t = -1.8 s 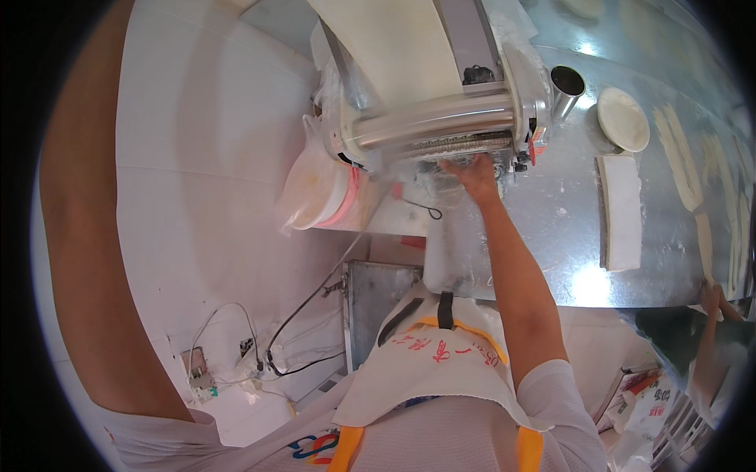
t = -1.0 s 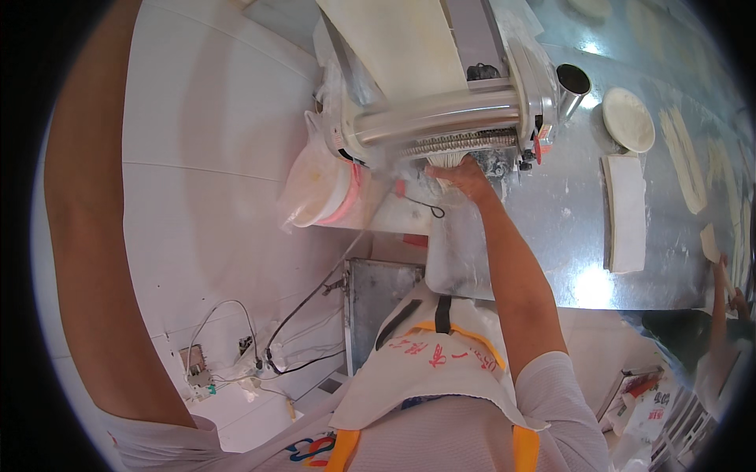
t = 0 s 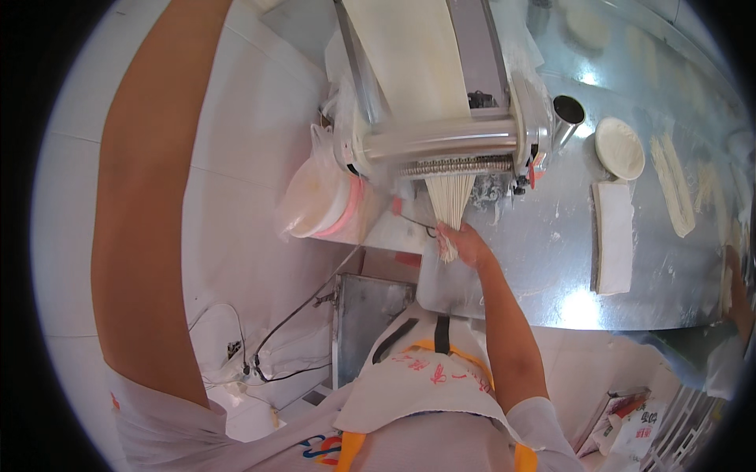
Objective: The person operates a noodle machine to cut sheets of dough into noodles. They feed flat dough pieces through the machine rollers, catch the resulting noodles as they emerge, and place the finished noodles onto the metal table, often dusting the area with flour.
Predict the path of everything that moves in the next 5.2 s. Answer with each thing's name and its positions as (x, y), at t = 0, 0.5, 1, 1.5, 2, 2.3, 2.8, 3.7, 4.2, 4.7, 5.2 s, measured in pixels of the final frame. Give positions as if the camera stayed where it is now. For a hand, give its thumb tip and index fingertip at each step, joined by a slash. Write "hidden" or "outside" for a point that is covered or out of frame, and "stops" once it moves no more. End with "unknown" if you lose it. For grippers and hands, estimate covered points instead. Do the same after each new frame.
long cream dough sheet: (411, 53) (405, 30) (408, 31) (408, 42) (411, 64) stops
bundle of cream noodles: (449, 209) (450, 220) (454, 228) (449, 234) (457, 234) (454, 240) (456, 249) (444, 238) (449, 251) (448, 279) (443, 287)
right hand: (441, 224)/(437, 229) (447, 246)/(446, 257) (451, 265)/(452, 273) (454, 280)/(454, 285) (454, 293)/(456, 301) (449, 307)/(451, 311) (450, 326)/(449, 327) (462, 245)/(439, 248) (451, 236)/(439, 240) (438, 202)/(440, 203) (433, 195)/(437, 195)

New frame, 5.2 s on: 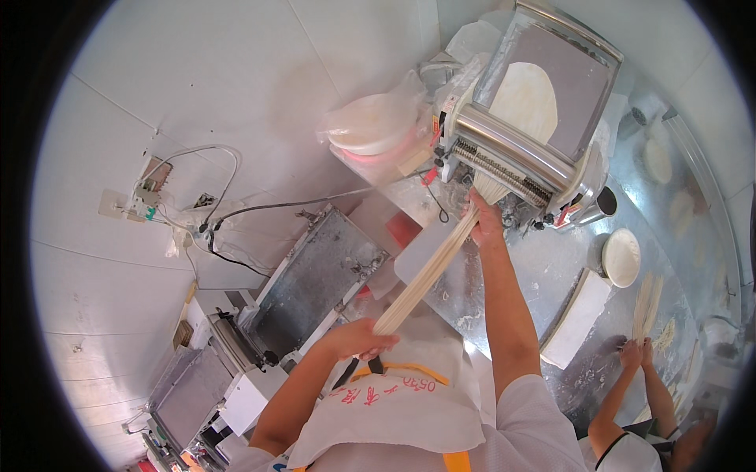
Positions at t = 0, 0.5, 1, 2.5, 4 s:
bundle of cream noodles: (437, 262) (435, 265) (427, 272) (427, 289) (387, 340)
left hand: (398, 342)/(384, 348) (390, 353)/(376, 359) (370, 364)/(352, 372) (348, 371)/(340, 377) (330, 373)/(330, 369)
right hand: (474, 189)/(475, 191) (468, 194)/(469, 198) (472, 188)/(472, 195) (445, 241)/(440, 248) (444, 290)/(437, 298)

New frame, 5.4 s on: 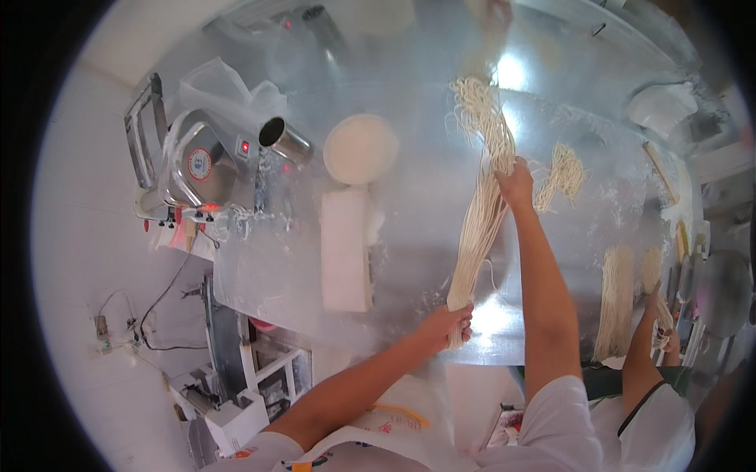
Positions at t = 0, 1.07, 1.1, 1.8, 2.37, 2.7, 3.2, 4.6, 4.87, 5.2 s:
white rectangular dough sheet: (345, 250) (345, 250) (345, 250) (342, 248) (326, 260) (287, 297) (172, 191) (199, 109) (233, 75) (219, 59)
left hand: (474, 307)/(468, 316) (456, 309)/(458, 313) (457, 309)/(459, 313) (337, 299)/(331, 296) (302, 282)/(314, 278) (255, 306)/(269, 300) (169, 272)/(180, 251) (146, 206)/(150, 202) (177, 229)/(183, 217) (172, 213)/(179, 199)
right hand: (497, 172)/(517, 161) (479, 340)/(487, 336) (479, 340)/(487, 336) (360, 300)/(368, 284) (336, 296)/(339, 296) (329, 270)/(322, 266) (129, 168)/(145, 142) (159, 88)/(165, 79) (182, 61)/(193, 54) (168, 70)/(183, 60)

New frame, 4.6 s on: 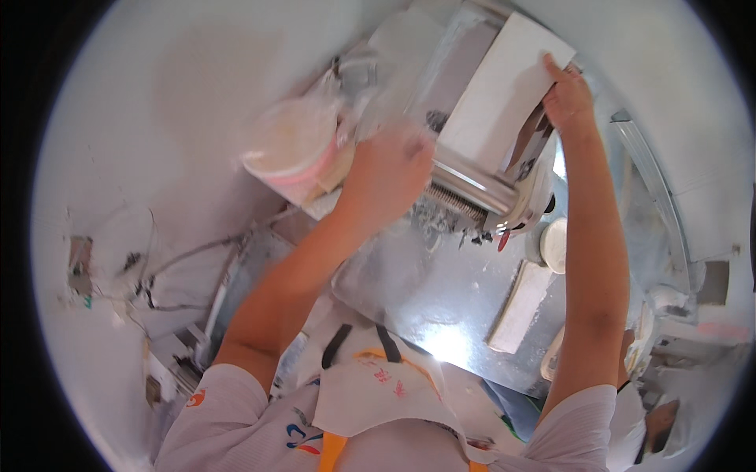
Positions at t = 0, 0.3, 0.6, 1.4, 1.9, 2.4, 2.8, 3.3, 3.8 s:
white rectangular dough sheet: (502, 94) (527, 95) (539, 77) (541, 77) (538, 88) (508, 104) (504, 114) (496, 118) (490, 120)
left hand: (435, 161)/(434, 158) (440, 223)/(443, 208) (434, 192)/(446, 179) (437, 184)/(444, 164) (446, 181)/(453, 166) (445, 178)/(454, 168) (445, 202)/(445, 191) (433, 213)/(428, 181) (446, 225)/(451, 207)
right hand: (549, 57)/(545, 50) (561, 59)/(558, 56) (556, 50)/(555, 53) (563, 50)/(559, 52) (556, 58)/(566, 51) (526, 73)/(524, 56) (501, 103)/(523, 60) (495, 109)/(514, 71) (492, 117)/(511, 76)

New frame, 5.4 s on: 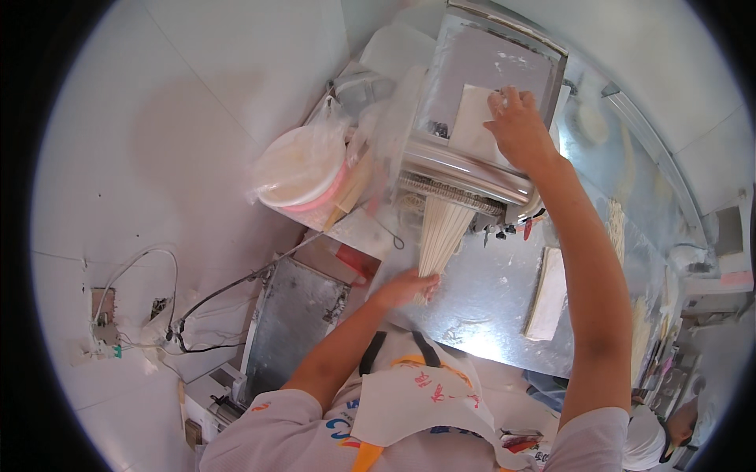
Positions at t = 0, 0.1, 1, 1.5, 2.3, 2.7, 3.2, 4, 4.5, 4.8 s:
white rectangular dough sheet: (476, 124) (476, 123) (477, 128) (470, 128) (481, 143) (481, 143) (481, 143) hidden hidden hidden
bundle of white noodles: (439, 242) (439, 241) (436, 257) (432, 269) (435, 287) (436, 283) (430, 286) (426, 301) (427, 307) (428, 311)
left hand: (439, 276)/(437, 280) (437, 278)/(435, 282) (430, 303)/(428, 308) (428, 324)/(427, 325) (430, 342)/(429, 344) (434, 344)/(434, 343) (397, 300)/(418, 310) (451, 230)/(459, 230) (457, 228)/(459, 227) (457, 224)/(457, 227)
right hand: (489, 122)/(496, 113) (490, 122)/(496, 114) (503, 134)/(497, 117) (492, 137)/(487, 123) (467, 296)/(469, 297) (422, 321)/(407, 330) (414, 341)/(407, 343) (399, 371)/(398, 375) (400, 390)/(400, 397) (398, 402)/(403, 415)

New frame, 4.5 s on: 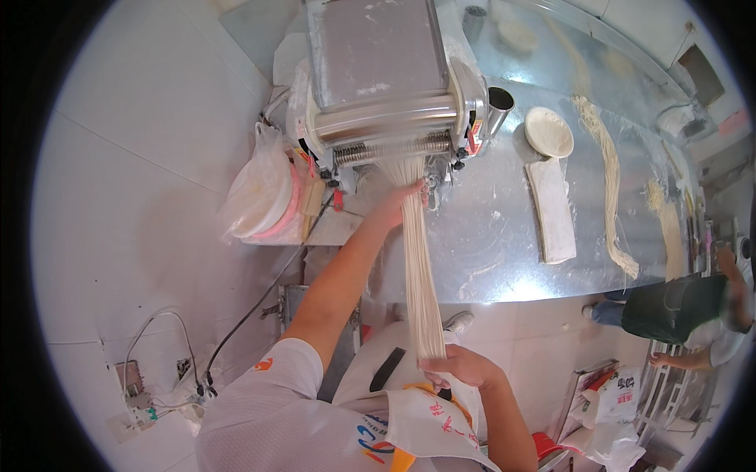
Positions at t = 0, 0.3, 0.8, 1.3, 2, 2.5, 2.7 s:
bundle of white noodles: (419, 269) (420, 273) (421, 284) (427, 299) (480, 354) (646, 277) (663, 212)
left hand: (421, 183)/(425, 182) (419, 179)/(423, 183) (419, 195)/(421, 202) (417, 213)/(418, 219) (430, 226)/(432, 236) (608, 154)/(608, 163) (629, 110)/(629, 115)
right hand: (422, 364)/(427, 372) (424, 378)/(436, 390) (433, 396)/(441, 407) (449, 412)/(447, 416) (521, 432)/(501, 435) (669, 353)/(658, 354) (683, 283)/(675, 283)

